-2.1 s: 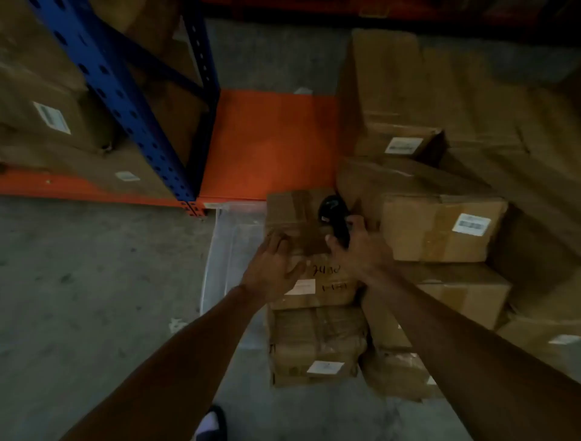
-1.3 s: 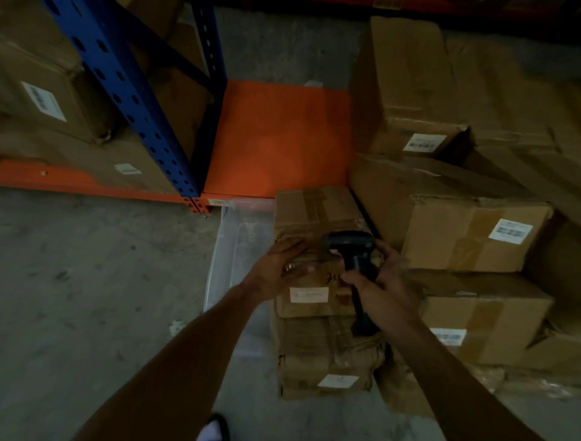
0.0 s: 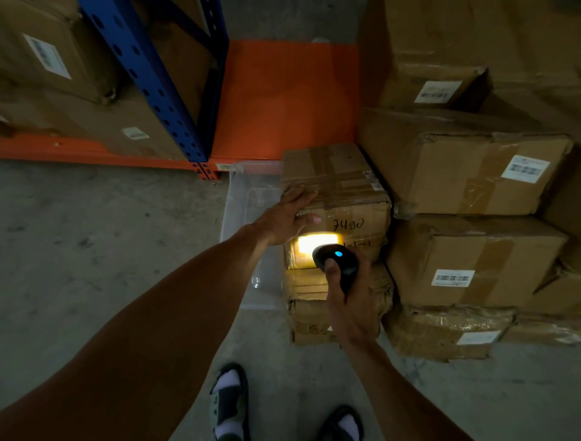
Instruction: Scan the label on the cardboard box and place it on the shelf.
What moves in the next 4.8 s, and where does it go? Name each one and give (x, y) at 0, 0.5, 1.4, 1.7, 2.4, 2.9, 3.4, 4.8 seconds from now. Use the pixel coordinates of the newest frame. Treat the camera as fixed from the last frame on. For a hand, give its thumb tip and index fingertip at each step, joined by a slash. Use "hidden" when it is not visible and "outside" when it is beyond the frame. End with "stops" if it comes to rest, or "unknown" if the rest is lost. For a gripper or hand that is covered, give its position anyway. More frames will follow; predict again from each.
black handheld barcode scanner: (341, 268) (355, 279) (365, 266) (369, 272) stops
cardboard box marked 7400: (336, 205) (328, 204) (296, 210) (290, 209) (291, 207) (279, 150) hidden hidden
left hand: (317, 218)/(313, 191) (307, 221)/(303, 190) (262, 225)/(267, 192) (267, 223)/(267, 194) (268, 197)/(254, 183) (243, 137)/(219, 108) unknown
right hand: (333, 262)/(348, 244) (339, 287)/(366, 257) (349, 256)/(388, 239) (297, 206)/(337, 181) (311, 206)/(325, 192) (322, 160)/(346, 133) unknown

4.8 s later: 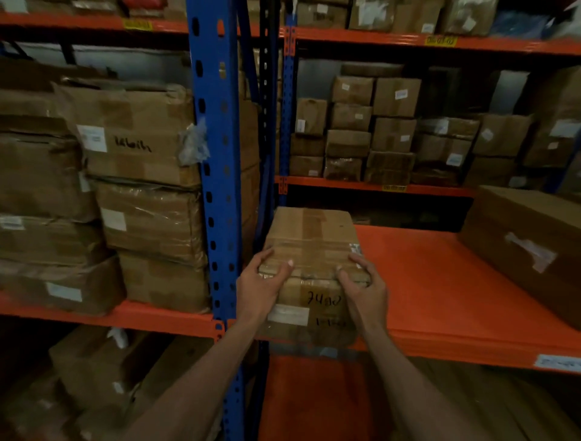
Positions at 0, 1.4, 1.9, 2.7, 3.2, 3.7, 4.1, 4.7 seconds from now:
cardboard box marked 7400: (310, 273) (295, 261) (297, 268) hidden hidden hidden hidden hidden
left hand: (292, 261)/(278, 249) (280, 273)/(272, 237) (315, 406)/(294, 370) outside outside outside outside outside
right hand: (336, 271)/(346, 257) (304, 266)/(316, 241) (369, 396)/(377, 363) outside outside outside outside outside

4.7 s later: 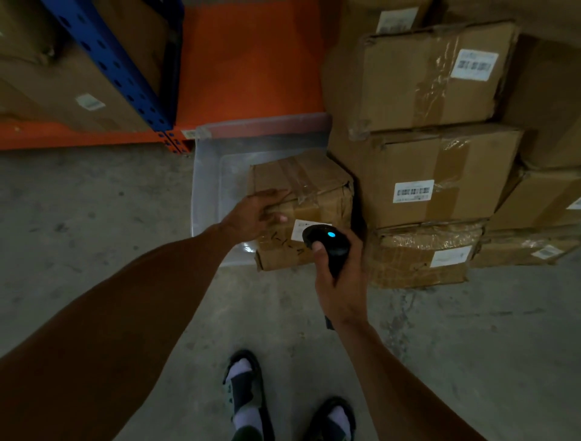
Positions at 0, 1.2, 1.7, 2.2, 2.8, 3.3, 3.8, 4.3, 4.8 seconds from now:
black handheld barcode scanner: (333, 255) (339, 238) (394, 160) (410, 140) (414, 142) (418, 147) stops
worn cardboard box with tilted label: (300, 209) (299, 205) (299, 193) (296, 188) (294, 190) (294, 188) (277, 183) (282, 187) (259, 163)
left hand: (285, 221)/(286, 194) (281, 209)/(286, 185) (282, 185)/(283, 163) (281, 178)/(281, 155) (279, 179)/(278, 157) (277, 180)/(278, 161) (266, 168)/(266, 156) (257, 181)/(247, 179) (230, 148)/(214, 142)
right hand: (320, 245)/(338, 226) (322, 231)/(344, 213) (374, 167)/(408, 130) (387, 153)/(440, 114) (391, 153)/(442, 119) (339, 123)/(380, 83) (292, 147)/(325, 138) (300, 172)/(329, 156) (293, 144)/(317, 128)

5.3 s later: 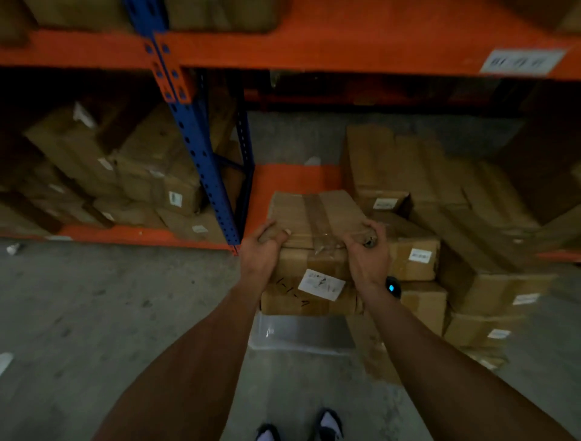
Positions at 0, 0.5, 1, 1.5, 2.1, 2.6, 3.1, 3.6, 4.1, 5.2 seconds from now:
worn cardboard box with tilted label: (314, 253) (460, 191) hidden outside outside outside outside outside outside hidden
left hand: (291, 230)/(279, 218) (412, 107)/(382, 81) unknown
right hand: (341, 233)/(361, 220) (574, 135)/outside unknown

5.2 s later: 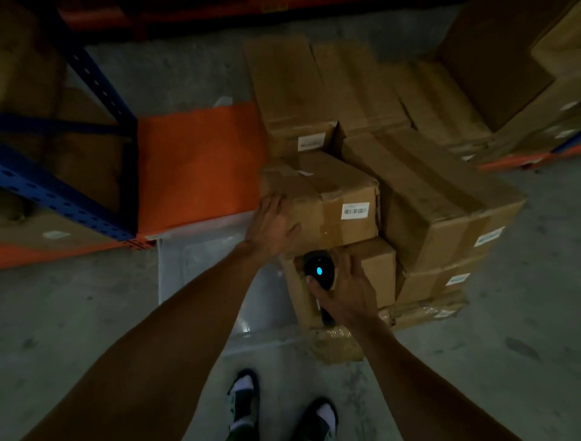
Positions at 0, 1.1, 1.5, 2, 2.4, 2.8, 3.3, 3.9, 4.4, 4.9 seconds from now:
black handheld barcode scanner: (320, 280) (372, 241) (375, 238) (375, 234) (372, 232) (379, 238) (360, 238) (352, 228) (361, 243) (361, 243)
taped cardboard box with barcode label: (322, 202) (322, 202) (322, 202) (322, 202) (319, 204) (301, 209) (277, 213) (278, 213) (273, 211) (271, 212)
left hand: (300, 223)/(283, 193) (299, 222)/(294, 196) (299, 221)/(294, 194) (298, 221)/(293, 195) (316, 234)/(297, 194) (275, 229)/(269, 195) (246, 238)/(242, 204) (245, 238)/(243, 203) (245, 213)/(238, 198) (239, 198)/(233, 189)
right hand: (309, 279)/(334, 249) (366, 238)/(383, 219) (367, 221)/(384, 212) (366, 218)/(383, 208) (364, 218)/(382, 207) (365, 240)/(390, 220) (352, 243)/(373, 231) (354, 243)/(370, 239) (294, 208)/(330, 188) (291, 196)/(307, 188)

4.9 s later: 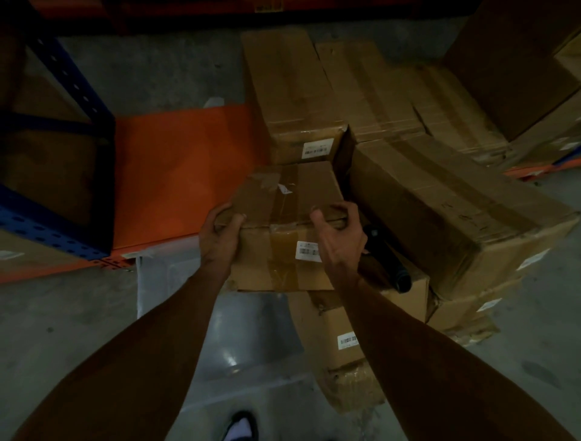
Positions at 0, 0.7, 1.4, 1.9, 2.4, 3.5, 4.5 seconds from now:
taped cardboard box with barcode label: (281, 229) (287, 218) hidden hidden hidden hidden hidden
left hand: (244, 212)/(235, 201) (232, 191)/(219, 170) unknown
right hand: (312, 211)/(330, 202) (347, 195)/(376, 175) unknown

